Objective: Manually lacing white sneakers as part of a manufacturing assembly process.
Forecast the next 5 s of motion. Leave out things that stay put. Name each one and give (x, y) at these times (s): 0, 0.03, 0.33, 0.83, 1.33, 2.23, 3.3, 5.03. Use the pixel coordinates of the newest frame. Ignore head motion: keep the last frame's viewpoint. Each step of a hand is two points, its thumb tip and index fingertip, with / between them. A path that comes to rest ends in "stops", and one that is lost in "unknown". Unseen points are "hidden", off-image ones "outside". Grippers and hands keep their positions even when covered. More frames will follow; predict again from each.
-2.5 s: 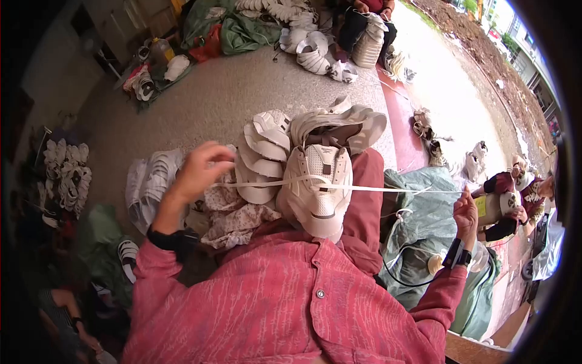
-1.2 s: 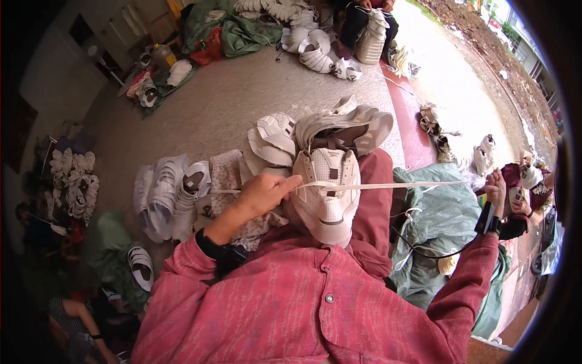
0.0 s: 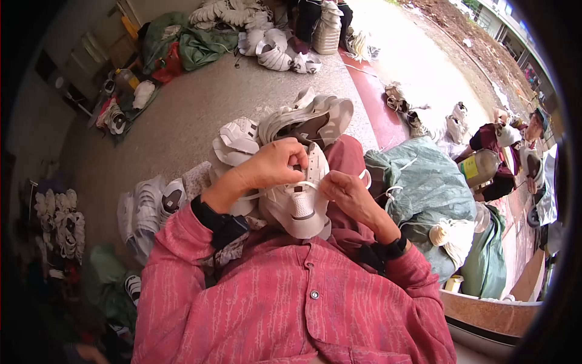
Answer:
white sneaker upper: (300, 193) (300, 192) (302, 193) (301, 194) (303, 195) (294, 189) (298, 193) (295, 178)
flat white shoelace: (305, 185) (305, 185) (307, 186) (306, 189) (309, 190) (291, 181) (303, 183) (280, 170)
left hand: (301, 178)/(301, 169) (302, 179)/(302, 170) (304, 181)/(307, 175) (302, 185)/(307, 179) (309, 185)/(312, 178) (230, 140)/(226, 127) (295, 175)/(289, 168) (265, 133)/(258, 138)
right hand: (326, 185)/(326, 188) (325, 187)/(324, 190) (323, 184)/(320, 191) (323, 175)/(325, 155) (318, 185)/(320, 170) (341, 161)/(333, 166) (329, 176)/(320, 179) (311, 172)/(311, 182)

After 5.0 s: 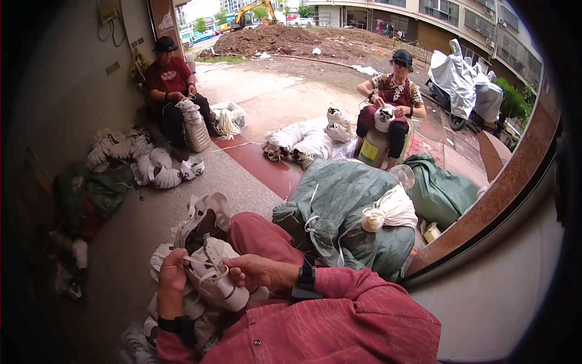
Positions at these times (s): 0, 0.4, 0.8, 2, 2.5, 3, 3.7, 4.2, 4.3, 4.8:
white sneaker upper: (216, 271) (222, 276) (223, 284) (217, 277) (220, 277) (220, 279) (223, 284) stops
flat white shoelace: (207, 271) (219, 272) (217, 275) (217, 277) (214, 274) (218, 270) stops
left hand: (180, 251)/(178, 257) (184, 248)/(183, 250) (185, 245)/(185, 248) (251, 313)/(246, 295) (212, 292)/(208, 287) (211, 274)/(205, 271) (209, 279)/(208, 269) (217, 278)/(206, 264) (219, 279)/(206, 263) (227, 280)/(206, 260)
right hand: (225, 260)/(229, 267) (232, 258)/(234, 267) (216, 253)/(217, 248) (208, 248)/(212, 242) (213, 219)/(213, 225) (298, 201)/(297, 203) (228, 273)/(226, 270) (233, 249)/(228, 243) (230, 253)/(223, 246) (217, 252)/(213, 248)

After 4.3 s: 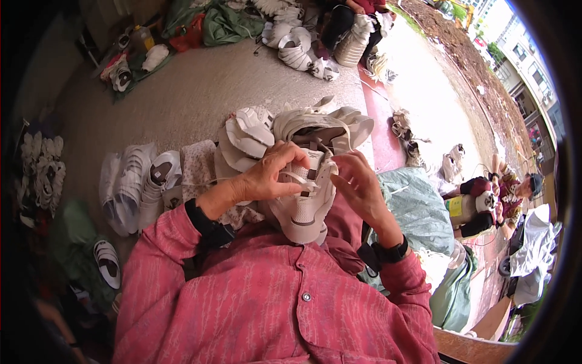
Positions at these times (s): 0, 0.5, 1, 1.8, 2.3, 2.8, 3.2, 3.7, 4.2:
white sneaker upper: (305, 196) (304, 198) (301, 193) (301, 193) (301, 190) (302, 184) (301, 184) (304, 190) (304, 190)
flat white shoelace: (307, 184) (307, 184) (304, 181) (305, 182) (290, 179) (294, 182) (296, 182) (303, 187) (301, 181)
left hand: (300, 189)/(304, 165) (305, 197)/(306, 162) (294, 177)/(297, 166) (160, 166)/(162, 157) (106, 168)/(107, 157) (90, 166)/(92, 150) (78, 169)/(80, 156) (194, 124)/(207, 122) (264, 154)/(264, 157)
right hand: (336, 179)/(337, 166) (323, 164)/(324, 158) (325, 163)/(324, 157) (409, 231)/(409, 231) (329, 206)/(331, 197) (295, 237)/(295, 229) (297, 233)/(289, 224) (343, 74)/(348, 42) (316, 168)/(310, 172)

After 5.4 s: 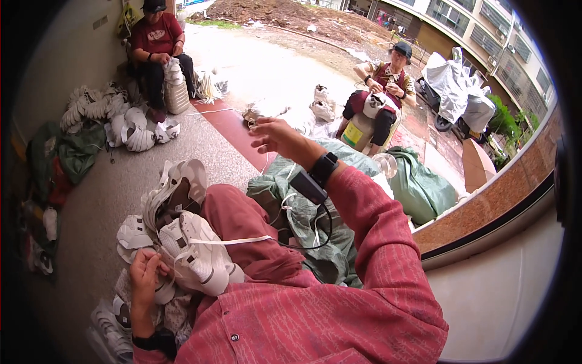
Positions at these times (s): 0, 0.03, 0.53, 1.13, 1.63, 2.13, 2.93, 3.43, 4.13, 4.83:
flat white shoelace: (193, 243) (193, 242) (192, 242) (191, 244) (190, 243) (192, 243) (197, 242) (195, 243) (195, 246) (185, 256)
left hand: (155, 254)/(157, 257) (154, 255)/(157, 258) (164, 262)/(165, 265) (162, 261)/(163, 265) (161, 261)/(163, 265) (165, 258)/(167, 262) (167, 257)/(172, 260) (167, 257)/(171, 261) (166, 259)/(170, 261) (177, 267)/(180, 272)
right hand: (252, 130)/(252, 125) (256, 127)/(255, 122) (277, 120)/(279, 116) (284, 116)/(289, 109) (286, 138)/(287, 134) (244, 201)/(246, 194) (241, 202)/(241, 181) (225, 107)/(242, 94) (209, 92)/(219, 83) (194, 244)/(191, 240)

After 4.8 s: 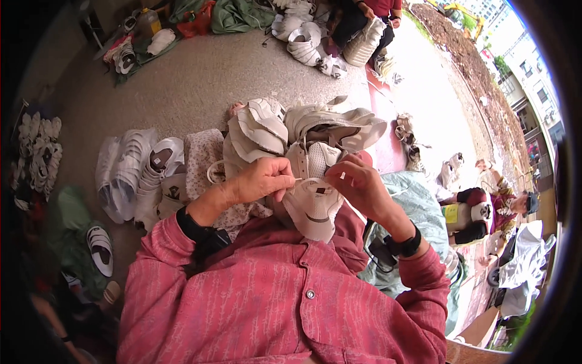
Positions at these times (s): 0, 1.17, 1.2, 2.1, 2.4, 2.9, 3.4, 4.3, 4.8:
flat white shoelace: (311, 180) (300, 180) (300, 181) (311, 187) (319, 183) (329, 185) (322, 180) (318, 172) (328, 177)
left hand: (294, 181)/(288, 186) (302, 173)/(302, 157) (302, 173)/(301, 158) (300, 184)/(304, 165) (305, 189)/(305, 168) (313, 193)/(310, 177) (312, 176)/(312, 169) (305, 193)/(309, 180) (311, 181)/(316, 174)
right hand: (332, 181)/(331, 175) (320, 169)/(319, 162) (319, 171)/(317, 162) (312, 184)/(314, 181) (346, 135)/(345, 134) (346, 132)/(332, 126) (345, 129)/(330, 128) (476, 134)/(473, 127) (362, 174)/(358, 168)

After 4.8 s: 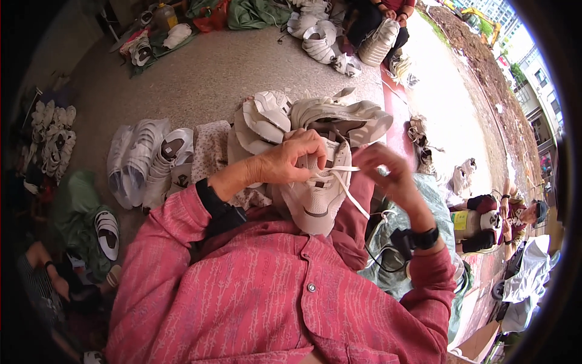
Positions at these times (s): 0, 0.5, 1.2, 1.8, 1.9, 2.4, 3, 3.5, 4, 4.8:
flat white shoelace: (329, 170) (321, 176) (319, 177) (328, 173) (330, 173) (331, 172) (298, 205) (325, 166) stops
left hand: (311, 173)/(317, 166) (316, 174)/(320, 163) (309, 174)/(318, 162) (311, 178)/(326, 162) (312, 176)/(331, 153) (329, 192)/(348, 136) (331, 172)/(340, 149) (320, 171)/(338, 146) (328, 157)/(341, 138) (325, 145)/(325, 132)
right hand: (364, 170)/(359, 163) (333, 184)/(333, 178) (331, 185)/(328, 179) (352, 190)/(355, 175) (346, 198)/(351, 185) (346, 145)/(335, 153) (317, 200)/(301, 186) (357, 171)/(349, 142) (354, 169)/(348, 159) (353, 160)/(348, 148)

